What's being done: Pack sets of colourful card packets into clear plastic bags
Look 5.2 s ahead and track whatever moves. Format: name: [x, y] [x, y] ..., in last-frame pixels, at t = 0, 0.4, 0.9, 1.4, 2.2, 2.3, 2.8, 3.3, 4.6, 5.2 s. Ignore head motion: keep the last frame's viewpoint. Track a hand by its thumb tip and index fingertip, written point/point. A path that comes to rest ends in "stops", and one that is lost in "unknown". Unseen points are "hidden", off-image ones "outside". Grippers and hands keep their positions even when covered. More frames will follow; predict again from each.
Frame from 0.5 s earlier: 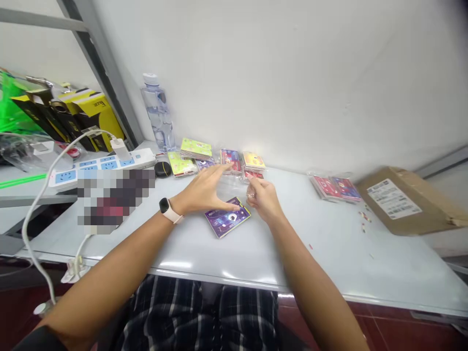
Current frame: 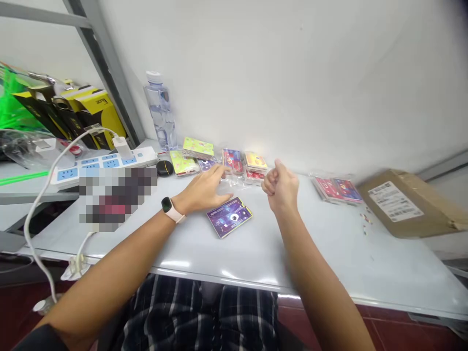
clear plastic bag: [230, 180] [231, 181] [229, 180] [228, 181] [222, 175] [221, 175] [222, 176] stops
purple card packet: [229, 216] [229, 216] [229, 216] [229, 216] [230, 217] [232, 215] [258, 172] [246, 179] [220, 178] [220, 178]
lime green card packet: hidden hidden hidden hidden hidden hidden [230, 217] [230, 217] [237, 212] [247, 180]
left hand: [233, 195]/[233, 174] [234, 196]/[235, 176] [235, 197]/[236, 177] [235, 197]/[236, 175] [224, 186]/[225, 163] [224, 186]/[225, 163] [225, 188]/[225, 165] [225, 190]/[225, 165] [222, 185]/[221, 168] [223, 187]/[221, 169]
right hand: [273, 156]/[277, 178] [257, 132]/[260, 160] [263, 135]/[256, 165] [267, 134]/[252, 161] [233, 205]/[246, 208] [234, 204]/[246, 208] [271, 173]/[276, 176] [256, 173]/[265, 171] [241, 199]/[249, 200] [255, 174]/[265, 179]

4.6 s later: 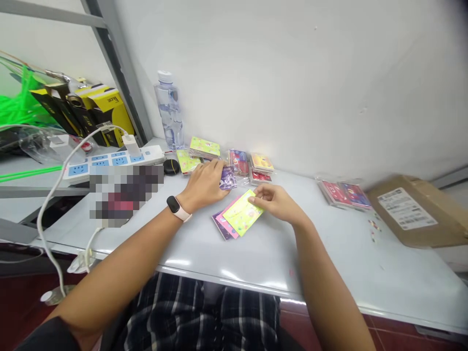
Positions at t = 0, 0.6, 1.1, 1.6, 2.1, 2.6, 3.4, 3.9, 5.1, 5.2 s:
lime green card packet: [243, 213] [254, 181] [241, 186] [235, 176] [235, 177] [237, 179] [231, 180] hidden hidden hidden
pink card packet: [227, 225] [227, 225] [227, 225] [234, 216] [261, 173] [253, 179] hidden hidden hidden hidden
purple card packet: hidden [220, 227] [220, 227] [220, 227] [220, 227] [220, 227] [234, 218] [250, 186] [244, 183] [234, 186]
left hand: [227, 186]/[227, 168] [229, 187]/[227, 170] [237, 195]/[235, 176] [227, 184]/[227, 169] [228, 186]/[227, 170] [230, 187]/[229, 169] [226, 187]/[228, 171] [230, 191]/[228, 172] [237, 195]/[233, 174] [237, 196]/[234, 175]
right hand: [247, 200]/[254, 202] [263, 175]/[272, 180] [245, 184]/[241, 178] [241, 211]/[251, 208] [269, 178]/[278, 182] [256, 178]/[267, 179] [241, 213]/[252, 213] [264, 185]/[272, 189] [253, 181]/[260, 187] [244, 185]/[245, 190]

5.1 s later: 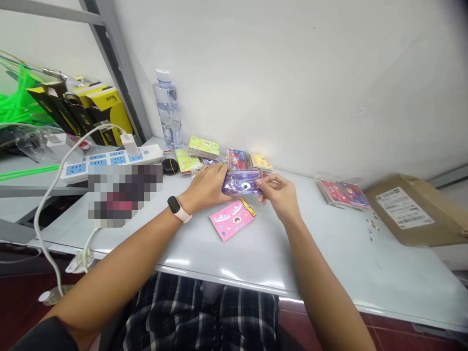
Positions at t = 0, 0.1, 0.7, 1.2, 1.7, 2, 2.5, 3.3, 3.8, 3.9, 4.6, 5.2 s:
purple card packet: [243, 182] [234, 185] [225, 181] [225, 179] [225, 180] hidden hidden hidden hidden hidden hidden hidden
pink card packet: [231, 219] [231, 219] [230, 218] [244, 200] [251, 179] [242, 182] [227, 181] [226, 179] [227, 180] [227, 180] [227, 177] [225, 183]
yellow card packet: [248, 207] [248, 207] [248, 207] [248, 207] [248, 207] [248, 207] [235, 212] [256, 179] [254, 179] [253, 181] [249, 181] [245, 184]
left hand: [237, 195]/[232, 173] [237, 196]/[233, 174] [226, 188]/[228, 170] [230, 190]/[228, 171] [231, 190]/[227, 170] [236, 193]/[230, 174] [228, 187]/[227, 170] [227, 189]/[227, 170] [230, 190]/[228, 170] [229, 190]/[228, 170] [231, 188]/[226, 170] [239, 196]/[232, 173]
right hand: [252, 180]/[259, 187] [243, 184]/[244, 190] [236, 214]/[248, 207] [257, 194]/[266, 193] [264, 174]/[272, 178] [252, 178]/[258, 182] [243, 201]/[251, 198] [270, 172]/[277, 174] [268, 173]/[273, 174] [266, 173]/[272, 175] [261, 176]/[268, 178] [259, 176]/[263, 177]

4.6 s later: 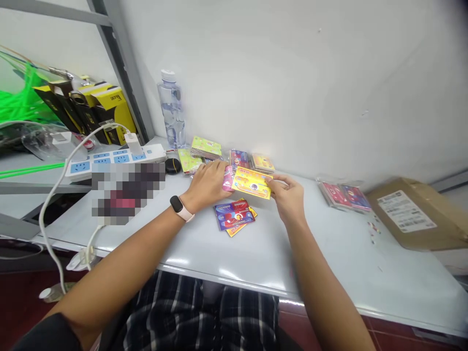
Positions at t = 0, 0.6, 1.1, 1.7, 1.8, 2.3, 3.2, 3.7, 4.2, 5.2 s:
yellow card packet: [252, 182] [248, 184] [235, 184] [226, 180] [225, 180] [225, 180] [225, 179] hidden hidden hidden
blue and red card packet: [234, 214] [234, 214] [234, 214] [233, 214] [234, 213] [255, 181] [252, 182] [245, 186] [232, 186] [225, 183]
yellow card packet: [235, 231] [235, 231] [235, 231] [235, 231] [235, 231] [235, 231] [235, 231] [235, 231] [235, 231] [243, 215]
left hand: [233, 189]/[229, 171] [241, 197]/[234, 174] [234, 193]/[233, 175] [229, 187]/[228, 167] [229, 187]/[227, 168] [230, 187]/[227, 169] [230, 186]/[226, 167] [242, 199]/[236, 174] [238, 195]/[236, 176] [230, 188]/[229, 170]
right hand: [264, 177]/[270, 179] [262, 177]/[266, 178] [245, 188]/[238, 184] [240, 216]/[247, 200] [240, 216]/[247, 202] [272, 178]/[277, 178] [266, 175]/[271, 178] [260, 177]/[261, 177] [244, 191]/[237, 189] [249, 206]/[259, 203]

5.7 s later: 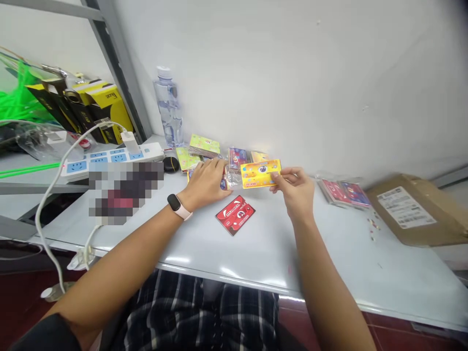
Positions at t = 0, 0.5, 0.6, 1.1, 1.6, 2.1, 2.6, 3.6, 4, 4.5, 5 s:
yellow card packet: [260, 174] [251, 177] [245, 177] [232, 180] [224, 177] [224, 177] [225, 178] [223, 177] hidden hidden hidden
red card packet: [235, 214] [235, 214] [235, 214] [235, 214] [234, 214] [238, 212] [256, 173] [251, 176] [244, 178] [226, 180] [225, 179]
left hand: [231, 187]/[227, 168] [238, 194]/[233, 172] [238, 193]/[233, 171] [235, 189]/[232, 172] [231, 186]/[226, 166] [230, 186]/[227, 166] [231, 185]/[227, 166] [230, 185]/[224, 165] [239, 192]/[233, 172] [230, 187]/[228, 171] [228, 186]/[227, 170]
right hand: [271, 172]/[282, 176] [263, 173]/[271, 177] [256, 175]/[264, 179] [243, 185]/[239, 185] [239, 206]/[251, 202] [241, 205]/[254, 200] [269, 175]/[278, 178] [259, 176]/[271, 179] [255, 177]/[263, 178] [252, 182]/[250, 185] [237, 213]/[247, 202]

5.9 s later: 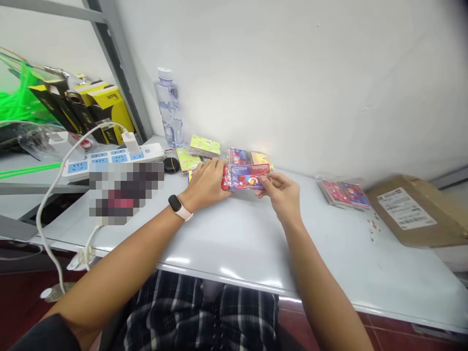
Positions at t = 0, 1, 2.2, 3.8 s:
clear plastic bag: [226, 178] [226, 185] [236, 174] [241, 158]
blue and red card packet: [249, 176] [228, 187] [235, 175] [241, 157]
left hand: [230, 188]/[227, 170] [232, 190]/[233, 173] [240, 192]/[240, 159] [233, 179]/[236, 172]
right hand: [260, 175]/[263, 177] [236, 193]/[229, 189] [257, 177]/[263, 168] [321, 189]/[325, 190]

